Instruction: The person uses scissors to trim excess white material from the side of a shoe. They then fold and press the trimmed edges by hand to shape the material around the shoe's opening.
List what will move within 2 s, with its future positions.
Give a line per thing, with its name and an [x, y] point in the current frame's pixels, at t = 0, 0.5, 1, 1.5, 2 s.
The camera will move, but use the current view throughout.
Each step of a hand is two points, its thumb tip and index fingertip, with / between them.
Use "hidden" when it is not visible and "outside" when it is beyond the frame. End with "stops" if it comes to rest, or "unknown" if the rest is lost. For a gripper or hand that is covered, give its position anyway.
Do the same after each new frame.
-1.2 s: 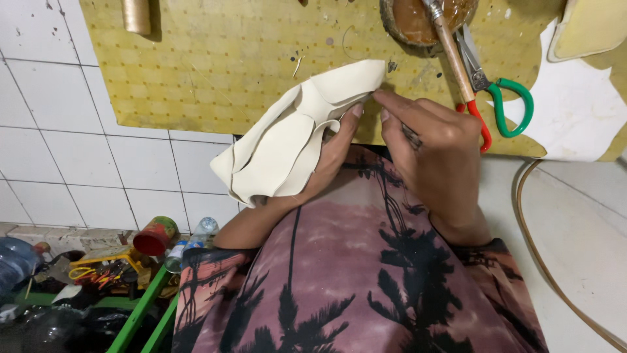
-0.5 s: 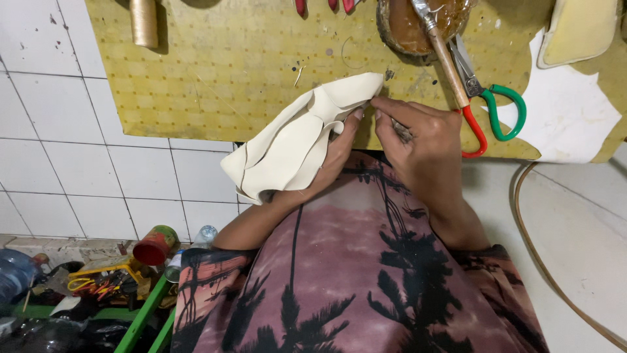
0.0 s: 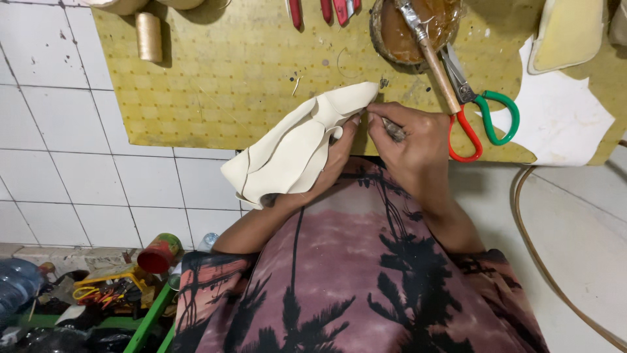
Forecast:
white shoe with lime green insole: [296, 143] [297, 123] [286, 115] stops
awl with dark wooden handle: [393, 128] [393, 126] [395, 119] [397, 110] [397, 110]
spool of beige thread: [149, 37] [149, 37] [149, 37] [149, 37] [129, 115]
left hand: [358, 140]/[351, 124] [381, 130]/[367, 100] [351, 180]/[329, 131] [139, 49]/[121, 44] [154, 124]/[138, 109]
right hand: [379, 117]/[366, 118] [385, 120]/[378, 116] [377, 118]/[380, 117] [372, 112]/[399, 60] [363, 161]/[404, 108]

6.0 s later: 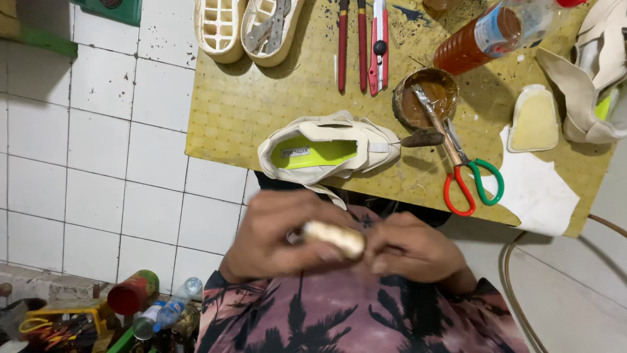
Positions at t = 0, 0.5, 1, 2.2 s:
spool of beige thread: [334, 238] [174, 137] [195, 20] [241, 42]
left hand: [332, 254]/[344, 224] [144, 133]/[174, 134] [202, 28]/[190, 26] [351, 213]/[338, 218]
right hand: [380, 268]/[378, 257] [616, 268]/outside [520, 222]/[508, 220] [517, 205]/[507, 195]

